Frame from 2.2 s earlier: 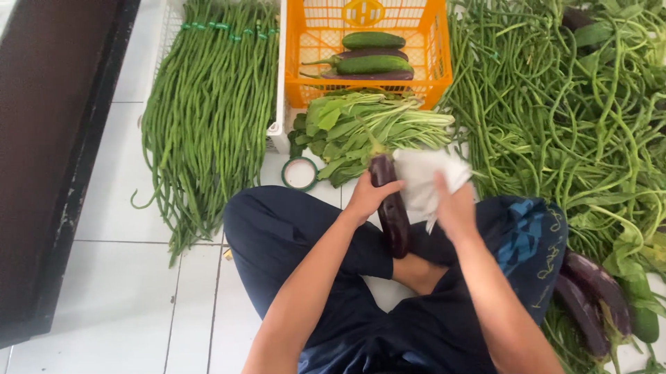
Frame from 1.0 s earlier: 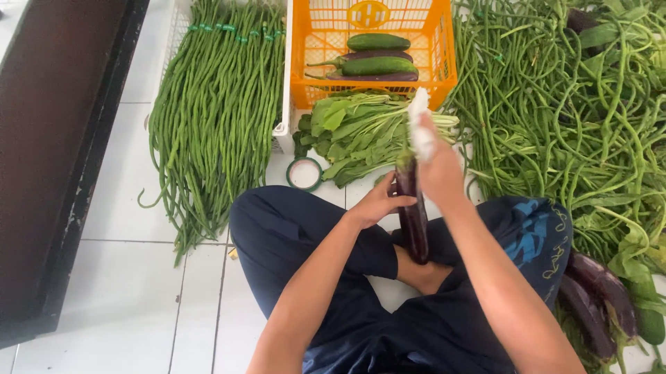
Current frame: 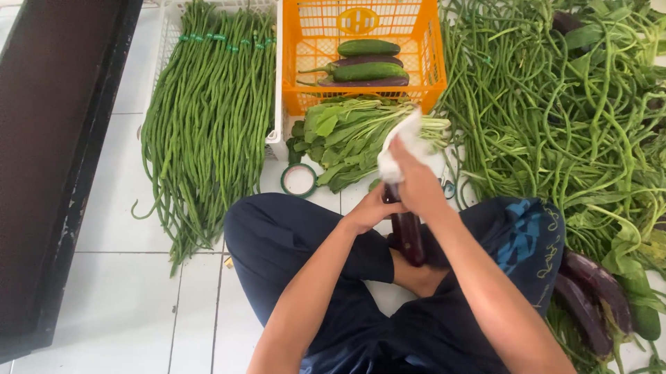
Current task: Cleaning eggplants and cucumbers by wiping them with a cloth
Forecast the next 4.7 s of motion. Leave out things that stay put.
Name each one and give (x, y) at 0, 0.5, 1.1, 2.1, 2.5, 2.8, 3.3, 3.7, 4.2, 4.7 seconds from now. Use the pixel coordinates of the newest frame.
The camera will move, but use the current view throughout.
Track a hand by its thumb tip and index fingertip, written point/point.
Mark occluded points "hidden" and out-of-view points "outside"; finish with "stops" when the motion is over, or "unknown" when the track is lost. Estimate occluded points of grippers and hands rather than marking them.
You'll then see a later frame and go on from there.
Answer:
purple eggplant: (406, 218) (409, 218) (416, 222) (380, 185) (383, 200) (352, 167) (370, 177) (358, 171) (386, 193) (370, 176)
white cloth: (404, 148) (413, 185) (413, 150) (439, 185) (387, 146) (372, 203) (419, 186) (392, 225) (415, 138) (396, 209)
left hand: (414, 206)/(406, 188) (413, 212)/(408, 188) (418, 228)/(419, 181) (381, 175)/(377, 162) (381, 173)/(384, 162) (348, 156)/(343, 148) (368, 157)/(366, 146) (356, 159)/(337, 144) (401, 174)/(391, 160) (366, 159)/(348, 145)
right hand: (403, 171)/(392, 145) (420, 196)/(418, 193) (418, 178)/(400, 159) (458, 173)/(466, 174) (391, 172)/(385, 147) (377, 230)/(363, 205) (418, 180)/(427, 177) (386, 213)/(391, 213) (409, 165)/(407, 139) (399, 220)/(397, 208)

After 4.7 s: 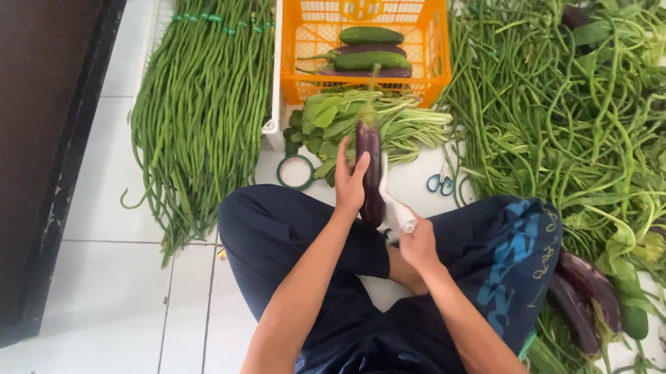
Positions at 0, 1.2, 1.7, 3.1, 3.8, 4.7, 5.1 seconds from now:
purple eggplant: (369, 171) (377, 187) (392, 186) (350, 165) (361, 169) (387, 187) (372, 183)
white cloth: (394, 206) (400, 216) (421, 169) (365, 157) (374, 159) (407, 194) (401, 186)
left hand: (366, 154)/(347, 139) (388, 175)/(371, 153) (415, 195)/(398, 167) (359, 156)/(345, 134) (363, 153)/(352, 135) (389, 169)/(367, 143) (360, 151)/(365, 140)
right hand: (397, 217)/(395, 205) (396, 197)/(397, 194) (419, 161)/(418, 157) (370, 176)/(372, 151) (380, 175)/(383, 156) (396, 166)/(394, 173) (395, 157)/(411, 172)

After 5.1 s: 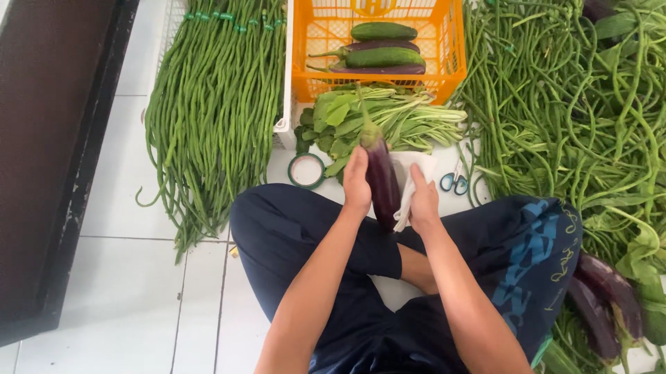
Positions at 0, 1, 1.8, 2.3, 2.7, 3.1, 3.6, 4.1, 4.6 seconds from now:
purple eggplant: (381, 182) (406, 181) (434, 174) (382, 201) (371, 180) (376, 198) (377, 197) (369, 194) (382, 203)
white cloth: (410, 185) (412, 205) (418, 182) (391, 215) (379, 202) (404, 209) (401, 203) (384, 172) (403, 202)
left hand: (369, 149)/(374, 137) (418, 176)/(408, 139) (438, 215)/(427, 167) (396, 160)/(385, 133) (379, 156)/(368, 140) (377, 155)/(367, 138) (375, 153)/(366, 142) (360, 148)/(366, 148) (369, 157)/(379, 157)
right hand: (405, 155)/(421, 170) (417, 170)/(402, 177) (426, 180)/(407, 180) (390, 175)/(378, 189) (358, 229)/(384, 176) (399, 185)/(406, 191) (390, 183)/(392, 181) (376, 183)/(375, 190) (396, 167)/(401, 177)

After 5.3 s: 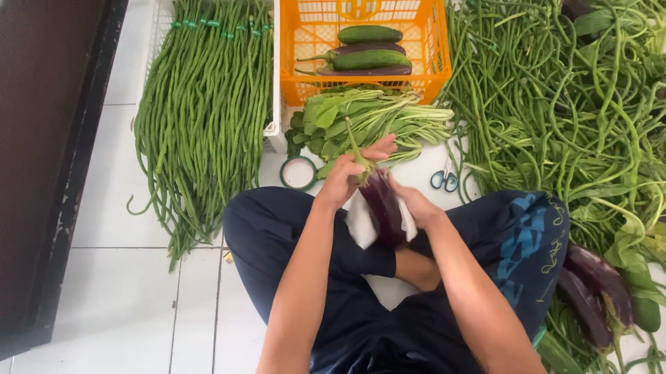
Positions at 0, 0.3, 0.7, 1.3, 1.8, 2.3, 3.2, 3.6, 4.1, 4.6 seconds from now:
purple eggplant: (382, 206) (381, 203) (370, 194) (378, 197) (376, 191) (388, 184) (382, 185) (374, 186) stops
white cloth: (370, 220) (396, 182) (387, 179) (403, 201) (393, 203) (412, 190) (402, 189) (390, 178) (369, 177) (404, 190)
left hand: (365, 173)/(388, 158) (387, 167)/(389, 158) (369, 152)/(370, 155) (377, 159)/(379, 154) (369, 155)/(368, 157) (360, 148)/(369, 139) (365, 152)/(360, 157) (356, 149)/(359, 160) (354, 147)/(356, 161) (339, 144)/(344, 156)
right hand: (382, 167)/(368, 189) (381, 152)/(386, 155) (380, 186)/(377, 187) (386, 203)/(400, 187) (370, 210)/(398, 182) (396, 196)/(409, 177) (384, 199)/(405, 183) (382, 187)/(391, 175) (371, 207)/(365, 175) (387, 198)/(408, 171)

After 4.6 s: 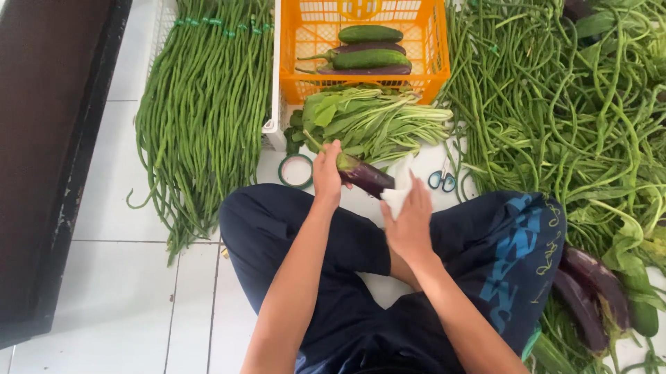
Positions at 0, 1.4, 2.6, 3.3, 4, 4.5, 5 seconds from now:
purple eggplant: (375, 183) (388, 211) (389, 173) (388, 162) (366, 35) (370, 42) (371, 44)
white cloth: (401, 191) (399, 219) (408, 191) (424, 162) (402, 171) (390, 166) (385, 168)
left hand: (338, 144)/(342, 156) (370, 155)/(383, 166) (386, 155)/(373, 154) (393, 153)/(398, 152) (368, 49)/(370, 9) (378, 44)/(376, 23) (378, 30)/(380, 22)
right hand: (384, 199)/(406, 172) (382, 186)/(390, 196) (422, 171)/(416, 185) (421, 160)/(413, 175) (416, 167)/(409, 167) (405, 169)/(398, 184) (401, 168)/(389, 181)

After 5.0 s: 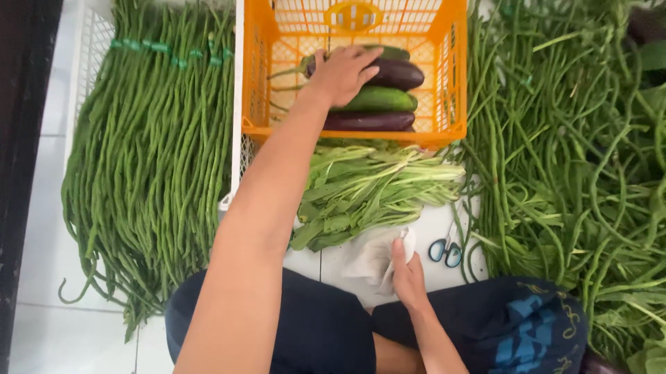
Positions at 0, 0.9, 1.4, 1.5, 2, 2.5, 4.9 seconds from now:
white cloth: (377, 257) (430, 246) (421, 123) (417, 147) (420, 162) stops
left hand: (377, 67)/(382, 49) (351, 332)/(354, 298) (364, 292)/(363, 266) (364, 293)/(364, 268) (359, 308)/(350, 281) (364, 333)/(346, 304) outside
right hand: (398, 241)/(384, 250) (442, 230)/(462, 211) (429, 140)/(439, 134) (423, 157)/(431, 151) (469, 302)/(460, 288) outside unknown

